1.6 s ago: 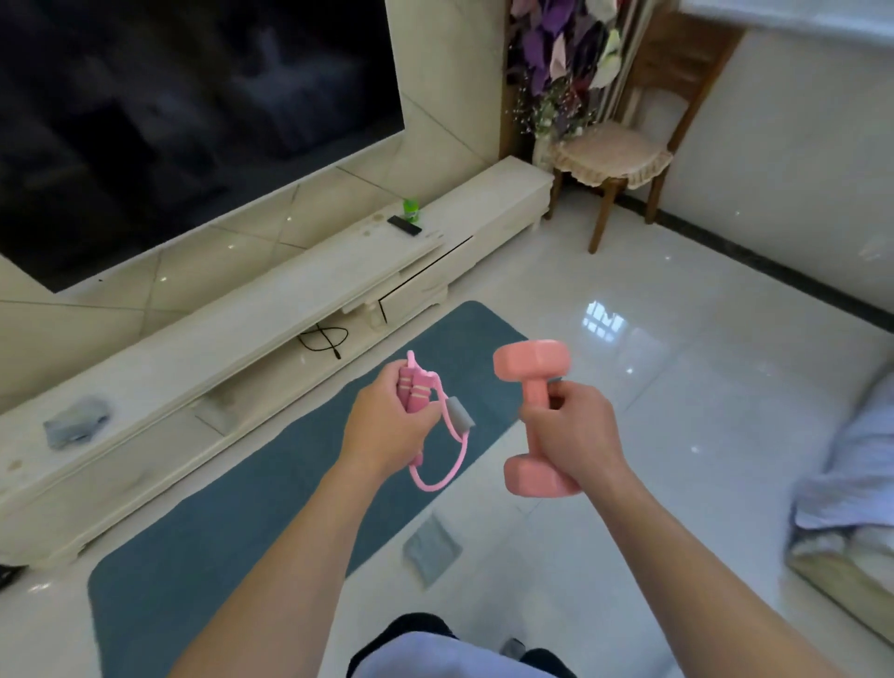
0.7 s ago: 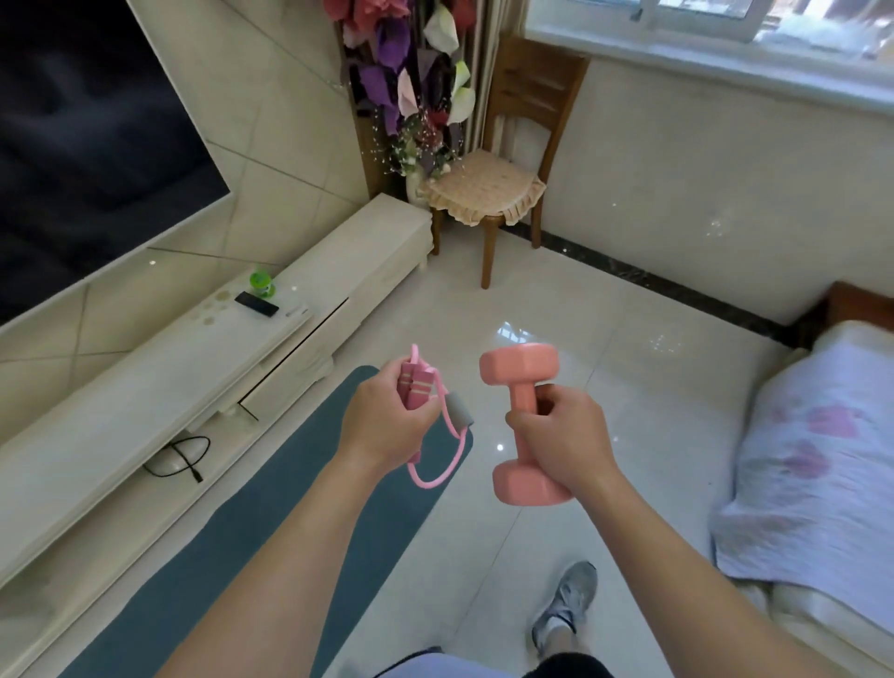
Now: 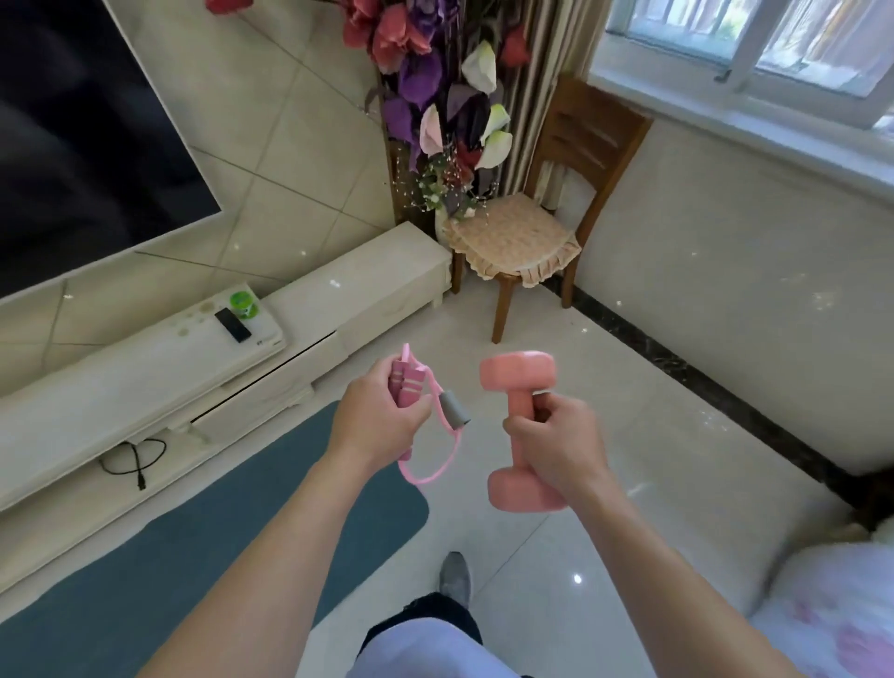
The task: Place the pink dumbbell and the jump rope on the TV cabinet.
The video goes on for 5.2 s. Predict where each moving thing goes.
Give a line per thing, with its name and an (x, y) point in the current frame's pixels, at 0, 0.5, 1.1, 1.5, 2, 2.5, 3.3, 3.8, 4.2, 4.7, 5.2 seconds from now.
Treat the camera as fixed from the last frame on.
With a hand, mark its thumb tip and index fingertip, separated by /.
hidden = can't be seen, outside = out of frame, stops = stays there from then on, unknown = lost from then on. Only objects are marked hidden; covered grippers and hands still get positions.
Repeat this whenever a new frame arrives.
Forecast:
pink dumbbell: (521, 429) (512, 297) (495, 204) (461, 181) (425, 170) (417, 214) (420, 242) stops
pink jump rope: (423, 407) (443, 278) (446, 198) (416, 179) (387, 160) (393, 206) (400, 249) stops
left hand: (427, 400)/(418, 389) (450, 265)/(440, 259) (451, 191)/(440, 185) (419, 171)/(408, 165) (389, 151)/(382, 150) (396, 203)/(391, 197) (401, 244)/(396, 245) (396, 249)/(391, 255) (398, 249)/(390, 257) (398, 247)/(386, 256) (396, 245)/(382, 254)
right hand: (516, 425)/(515, 431) (509, 284)/(512, 290) (496, 190)/(503, 191) (458, 164)/(463, 167) (419, 156)/(425, 157) (412, 205)/(419, 207) (415, 238)/(418, 241) (414, 242)/(416, 244) (411, 244)/(414, 245) (409, 244)/(414, 246) (410, 239)/(412, 237)

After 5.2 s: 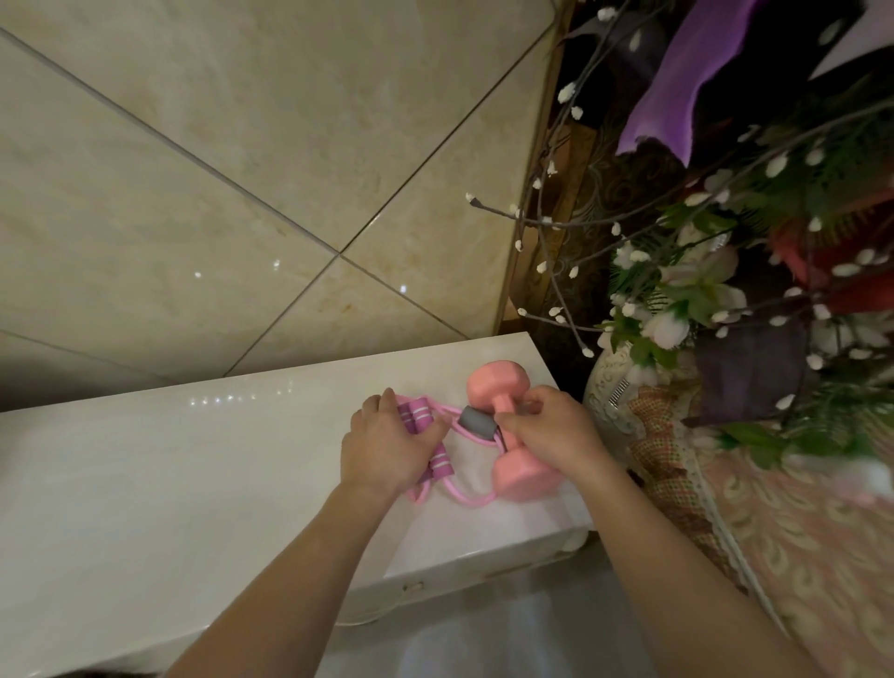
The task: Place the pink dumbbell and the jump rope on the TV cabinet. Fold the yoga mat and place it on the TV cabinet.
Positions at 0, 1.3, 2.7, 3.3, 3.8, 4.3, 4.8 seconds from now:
left hand: (445, 412)/(400, 414) (237, 48)/(273, 129) unknown
right hand: (501, 411)/(514, 398) (496, 97)/(510, 189) unknown

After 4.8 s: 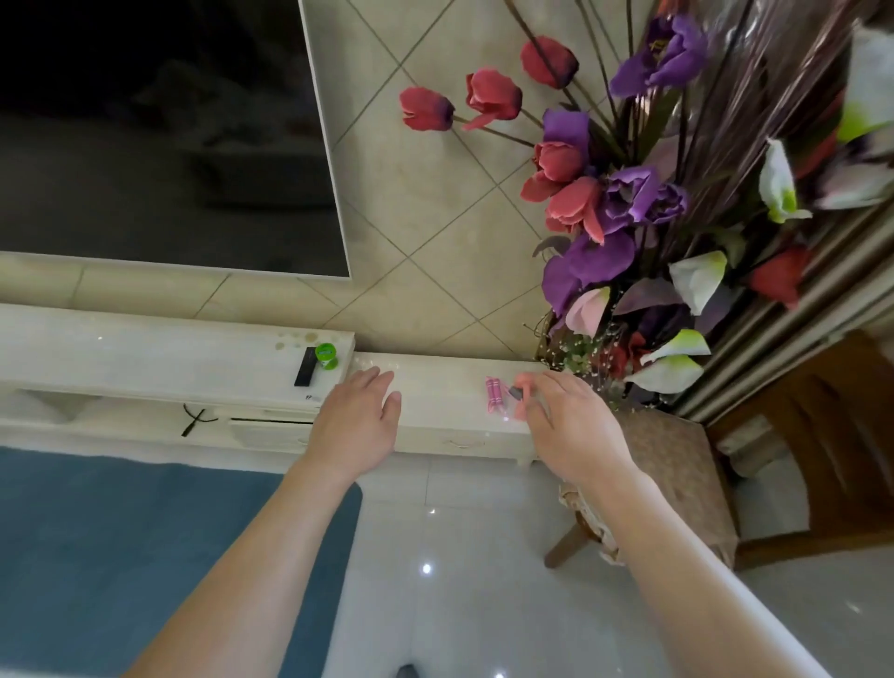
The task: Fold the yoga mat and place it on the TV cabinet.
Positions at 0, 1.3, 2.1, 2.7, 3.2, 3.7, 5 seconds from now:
left hand: (393, 391)/(388, 369) outside/(114, 675) outside outside outside outside outside
right hand: (534, 388)/(530, 396) outside/(334, 615) outside outside outside outside outside

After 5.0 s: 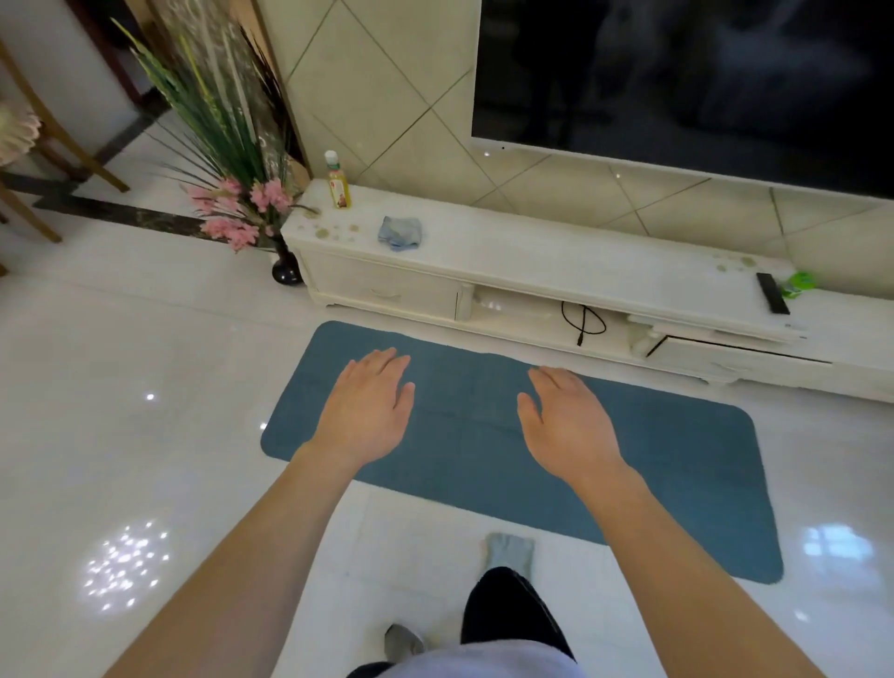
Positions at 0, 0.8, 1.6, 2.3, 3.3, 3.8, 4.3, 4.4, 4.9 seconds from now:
blue and green yoga mat: (510, 445) (510, 445) (510, 445) (510, 445) (510, 445) (510, 445) (450, 420) stops
left hand: (407, 380)/(403, 352) (348, 293)/(350, 274) (392, 378)/(394, 365) (416, 422)/(416, 410) (412, 491)/(416, 463) (411, 492)/(416, 465) (409, 486)/(410, 476) (410, 482)/(409, 475) (411, 468)/(409, 469)
right hand: (527, 393)/(536, 370) (453, 301)/(463, 292) (448, 386)/(457, 378) (459, 432)/(465, 423) (442, 490)/(452, 469) (439, 499)/(450, 470) (442, 495)/(449, 481) (443, 494)/(450, 483) (448, 481)/(452, 486)

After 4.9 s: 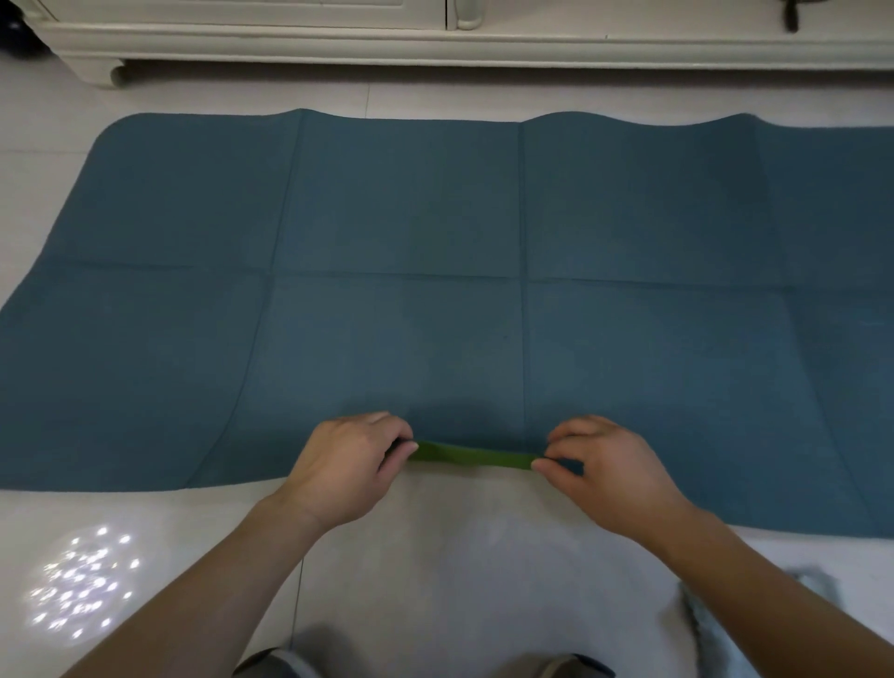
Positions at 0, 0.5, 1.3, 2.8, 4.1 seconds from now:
blue and green yoga mat: (475, 301) (485, 286) (490, 211) (486, 88) (485, 187)
left hand: (408, 443)/(402, 447) (406, 390)/(401, 393) (404, 229)/(398, 232) (420, 0)/outside (452, 217)/(454, 173)
right hand: (535, 461)/(549, 471) (563, 420)/(570, 424) (589, 237)/(594, 235) (575, 5)/(579, 2) (521, 192)/(531, 160)

